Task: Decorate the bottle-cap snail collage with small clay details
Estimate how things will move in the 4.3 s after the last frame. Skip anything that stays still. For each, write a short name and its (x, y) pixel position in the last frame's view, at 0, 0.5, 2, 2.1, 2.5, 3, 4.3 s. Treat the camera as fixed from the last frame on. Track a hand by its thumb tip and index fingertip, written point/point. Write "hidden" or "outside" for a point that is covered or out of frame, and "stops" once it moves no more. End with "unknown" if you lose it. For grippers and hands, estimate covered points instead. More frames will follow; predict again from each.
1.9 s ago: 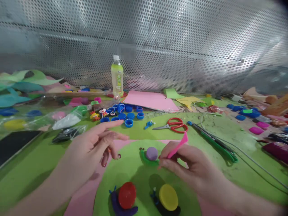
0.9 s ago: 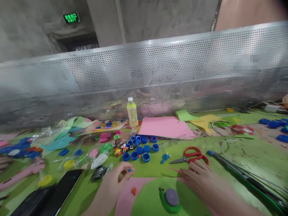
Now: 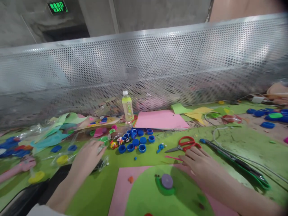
pink plastic sculpting tool: (175, 158) (172, 160) (168, 189) (168, 189) (166, 191) (166, 189) (167, 196)
clear bag of white clay: (100, 150) (102, 145) (146, 196) (147, 196) (148, 195) (146, 195) (144, 193)
left hand: (105, 147)/(104, 147) (103, 143)/(103, 142) (152, 186)/(150, 192) (152, 185)/(151, 191) (150, 179)/(154, 187) (150, 178)/(151, 191) (157, 190)/(155, 189)
right hand: (185, 165)/(175, 163) (188, 168)/(177, 165) (196, 193)/(180, 198) (196, 195)/(178, 198) (193, 201)/(175, 198) (185, 195)/(184, 213) (187, 203)/outside

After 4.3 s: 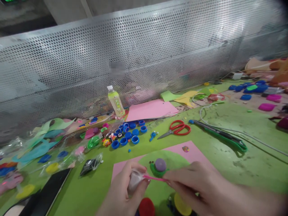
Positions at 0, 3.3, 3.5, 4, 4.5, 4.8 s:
pink plastic sculpting tool: (158, 179) (164, 154) (165, 150) (168, 176) (171, 176) (172, 186)
clear bag of white clay: (135, 181) (159, 179) (153, 182) (145, 174) (144, 185) (144, 183)
right hand: (175, 180)/(170, 194) (181, 188)/(180, 201) (178, 185)/(176, 191) (205, 210)/(174, 196) (182, 172)/(173, 182) (189, 195)/(183, 206)

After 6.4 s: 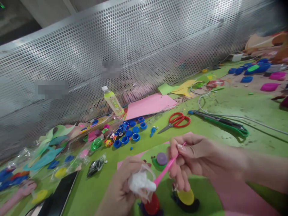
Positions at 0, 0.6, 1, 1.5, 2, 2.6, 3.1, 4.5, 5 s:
pink plastic sculpting tool: (167, 167) (157, 150) (154, 165) (156, 154) (160, 137) (164, 140) stops
clear bag of white clay: (140, 183) (118, 153) (115, 155) stops
small lump of white clay: (152, 187) (142, 155) (140, 171) hidden hidden hidden hidden (159, 172) (161, 176)
left hand: (150, 186)/(149, 174) (127, 154)/(118, 140) (145, 171)/(146, 169) (135, 160)/(139, 158) (136, 160)/(139, 161) (161, 172)/(162, 175) (154, 165)/(157, 168) (162, 176)/(157, 175) (161, 174)/(163, 180)
right hand: (173, 151)/(177, 164) (163, 142)/(161, 150) (162, 159)/(153, 167) (163, 148)/(158, 157) (165, 145)/(157, 141) (166, 169)/(159, 174) (163, 169)/(155, 168) (163, 171)/(161, 175) (162, 173)/(163, 179)

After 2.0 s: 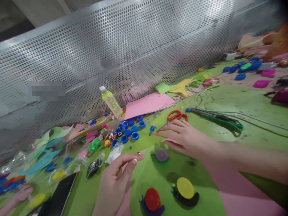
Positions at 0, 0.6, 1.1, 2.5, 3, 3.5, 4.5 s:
left hand: (136, 158)/(139, 159) (161, 168)/(162, 171) (154, 162)/(157, 165) (162, 172)/(158, 172) (162, 170)/(164, 176) (161, 170)/(163, 176) (144, 155)/(145, 162)
right hand: (164, 143)/(156, 138) (166, 165)/(159, 170) (164, 165)/(155, 164) (163, 167)/(161, 171) (162, 169)/(163, 175) (163, 169)/(164, 176) (163, 167)/(163, 173)

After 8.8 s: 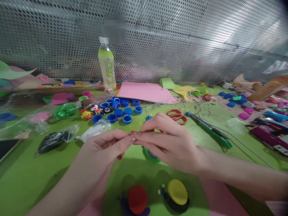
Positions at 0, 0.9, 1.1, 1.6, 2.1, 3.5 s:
left hand: (136, 139)/(133, 143) (130, 134)/(130, 140) (132, 135)/(130, 141) (133, 134)/(135, 135) (135, 137)/(132, 143) (127, 132)/(126, 126)
right hand: (140, 139)/(134, 139) (139, 138)/(136, 136) (140, 137)/(135, 138) (138, 144)/(130, 137) (138, 142)/(134, 141) (118, 187)/(121, 190)

